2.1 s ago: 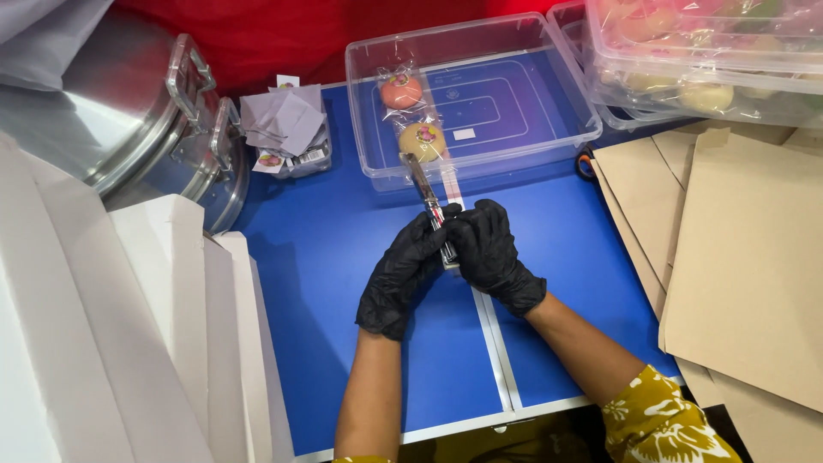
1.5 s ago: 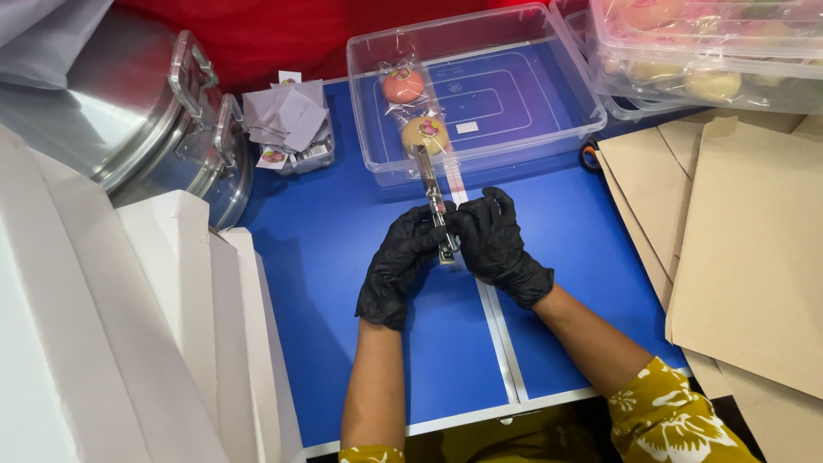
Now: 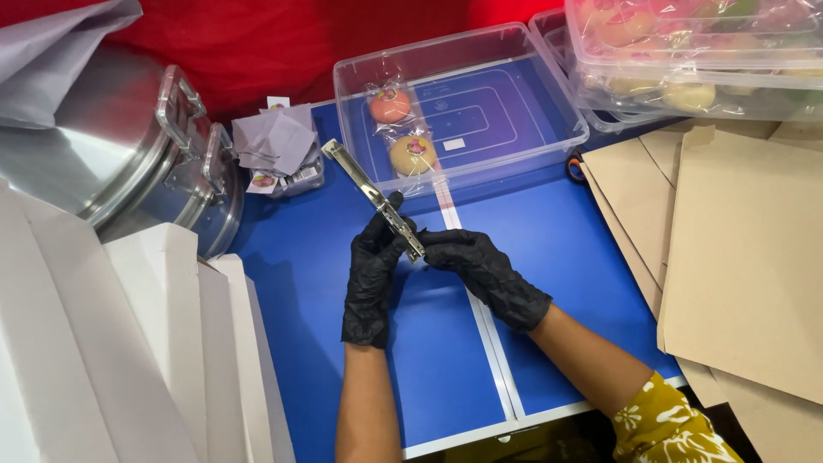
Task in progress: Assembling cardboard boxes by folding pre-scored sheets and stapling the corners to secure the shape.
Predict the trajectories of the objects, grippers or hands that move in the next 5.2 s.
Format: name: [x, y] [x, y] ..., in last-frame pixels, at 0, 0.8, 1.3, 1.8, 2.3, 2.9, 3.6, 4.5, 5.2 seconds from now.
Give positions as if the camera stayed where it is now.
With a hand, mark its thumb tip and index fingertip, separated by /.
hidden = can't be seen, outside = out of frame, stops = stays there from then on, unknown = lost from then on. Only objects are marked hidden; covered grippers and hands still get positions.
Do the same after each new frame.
metal stapler: [383, 208] [406, 215] [423, 220] [441, 208] [453, 204] [450, 202] [450, 239] [415, 240] [329, 213]
left hand: [412, 234]/[396, 200] [418, 234]/[414, 211] [439, 242]/[435, 215] [447, 251]/[427, 207] [439, 232]/[442, 215] [433, 223]/[435, 221] [464, 240]/[463, 221] [421, 232]/[426, 222] [330, 213]/[330, 196]
right hand: [423, 250]/[419, 226] [434, 261]/[425, 251] [437, 247]/[440, 244] [449, 224]/[454, 223] [451, 229]/[456, 224] [432, 229]/[435, 211] [451, 225]/[447, 219] [452, 220]/[460, 191] [338, 137]/[322, 128]

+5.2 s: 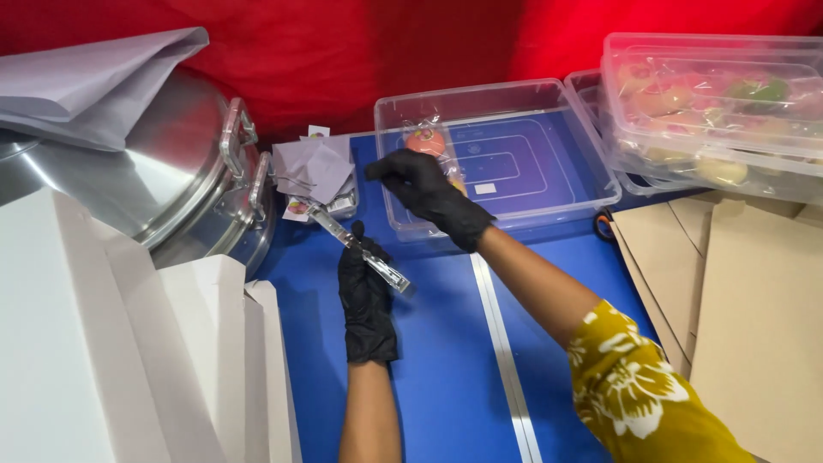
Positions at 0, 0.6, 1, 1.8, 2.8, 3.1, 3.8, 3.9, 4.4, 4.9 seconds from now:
metal stapler: [359, 247] [332, 251] [330, 257] [330, 255] [409, 265] [429, 266] [421, 264] [421, 264] [432, 267] [502, 246]
small staple box: [339, 203] hidden hidden [314, 171] [489, 259] [494, 276] [498, 283] [498, 284] [500, 288] [507, 291]
left hand: [361, 247]/[362, 229] [330, 249]/[336, 242] [324, 256]/[323, 242] [329, 256]/[328, 243] [414, 262]/[415, 259] [433, 262]/[435, 264] [426, 260]/[427, 262] [425, 260]/[426, 262] [436, 264]/[436, 268] [506, 242]/[510, 236]
right hand: [379, 177]/[366, 168] [335, 220]/[326, 197] [323, 197]/[317, 179] [327, 164]/[321, 144] [485, 251]/[483, 236] [496, 265]/[490, 250] [472, 290]/[486, 281] [466, 290]/[480, 281] [516, 303]/[522, 296] [520, 297]/[516, 294]

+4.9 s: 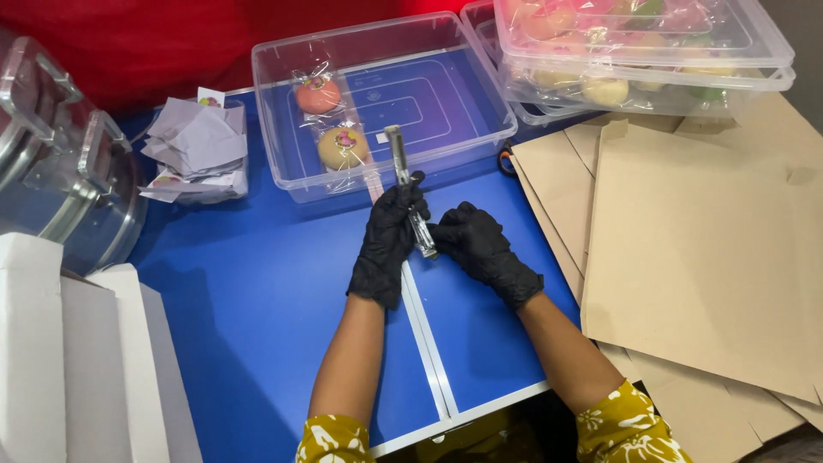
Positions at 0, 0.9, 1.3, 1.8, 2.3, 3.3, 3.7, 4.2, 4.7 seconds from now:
small staple box: [416, 237] [429, 242] [425, 252] [421, 257] [414, 261] stops
left hand: [412, 188]/[417, 182] [400, 194]/[411, 178] stops
right hand: [431, 243]/[427, 240] [433, 236]/[424, 232] [440, 245]/[424, 239] [422, 253]/[412, 242] [421, 265]/[416, 266] [419, 269]/[426, 258] [418, 266]/[425, 255] [420, 267]/[420, 266] [422, 270]/[423, 268]

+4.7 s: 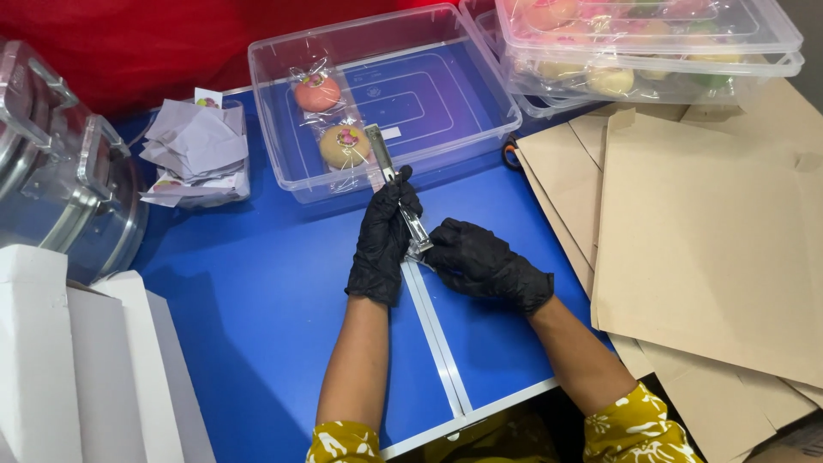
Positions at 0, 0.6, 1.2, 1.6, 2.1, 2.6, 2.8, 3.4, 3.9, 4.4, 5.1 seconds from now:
metal stapler: [397, 190] [397, 189] [398, 191] [397, 192] [398, 191] [398, 192] [398, 192] [396, 189] [392, 190] [388, 189] [301, 214]
small staple box: [419, 257] [428, 255] [429, 256] [426, 256] [426, 256] [426, 256] [426, 256] [426, 256] [426, 256] [423, 256] [409, 220]
strip of staples: hidden hidden hidden [458, 227] [455, 234] [454, 217] [458, 222] [468, 235] [484, 228] [501, 220] [501, 220]
left hand: [399, 188]/[409, 172] [399, 188]/[409, 175] [398, 191]/[408, 177] [397, 191]/[407, 175] [398, 191]/[408, 175] [398, 191]/[409, 176] [399, 190]/[409, 175] [397, 189]/[408, 173] [396, 191]/[405, 175] [391, 189]/[401, 171] [308, 213]/[310, 194]
right hand: [430, 268]/[430, 265] [441, 265]/[444, 241] [443, 254]/[442, 240] [458, 234]/[452, 217] [459, 237]/[451, 216] [455, 222]/[449, 209] [465, 235]/[443, 226] [471, 240]/[474, 223] [460, 237]/[458, 224] [423, 236]/[422, 226] [419, 239]/[423, 213]

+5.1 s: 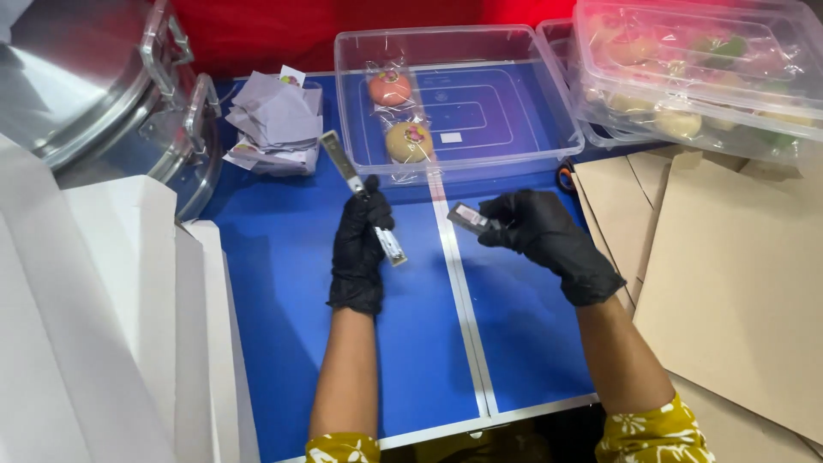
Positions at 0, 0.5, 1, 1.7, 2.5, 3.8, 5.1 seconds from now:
metal stapler: [363, 198] [275, 208] [303, 199] [382, 194] [404, 190] [427, 198] [472, 221]
small staple box: [471, 220] [268, 141] stops
strip of staples: [551, 237] [551, 237] [551, 237] [516, 224] [474, 208] [436, 215] hidden
left hand: [370, 198]/[374, 180] [283, 210]/[273, 192] [304, 202]/[305, 187] [389, 196]/[390, 181] [407, 190]/[411, 176] [438, 190]/[435, 179] [473, 225]/[480, 206]
right hand: [475, 239]/[481, 216] [279, 158]/[278, 137] [513, 210]/[522, 203] [472, 231]/[473, 204] [465, 214]/[475, 215] [434, 223]/[443, 217] [552, 209]/[554, 173]

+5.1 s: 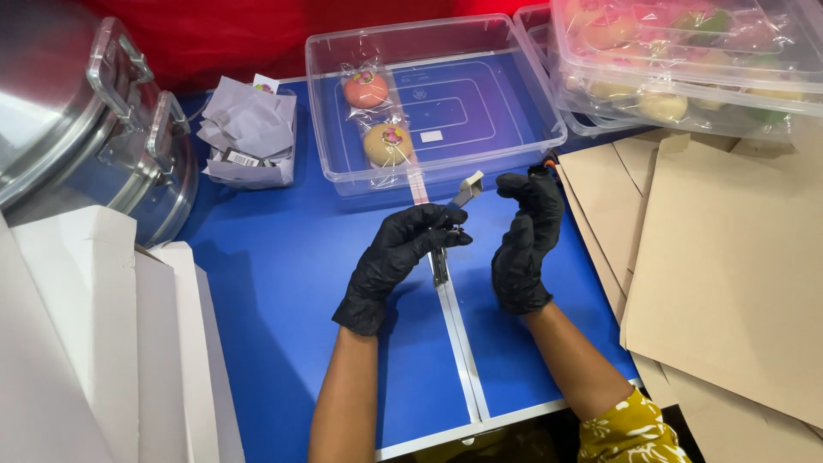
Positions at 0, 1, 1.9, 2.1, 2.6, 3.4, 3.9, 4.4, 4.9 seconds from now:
metal stapler: [447, 229] [413, 216] [432, 231] [417, 219] [440, 231] [443, 262] [454, 237] [469, 228] [477, 221]
left hand: [448, 233]/[454, 212] [418, 209]/[421, 200] [430, 217]/[434, 211] [410, 203]/[411, 197] [436, 203]/[424, 199] [444, 226]/[441, 204] [385, 199]/[400, 184] [390, 201]/[404, 187] [477, 191]/[477, 171]
right hand: [526, 212]/[528, 175] [425, 244]/[424, 231] [432, 227]/[448, 205] [416, 247]/[427, 206] [431, 267]/[425, 231] [447, 260]/[437, 220] [464, 190]/[439, 230] [483, 215]/[482, 180] [488, 203]/[474, 187]

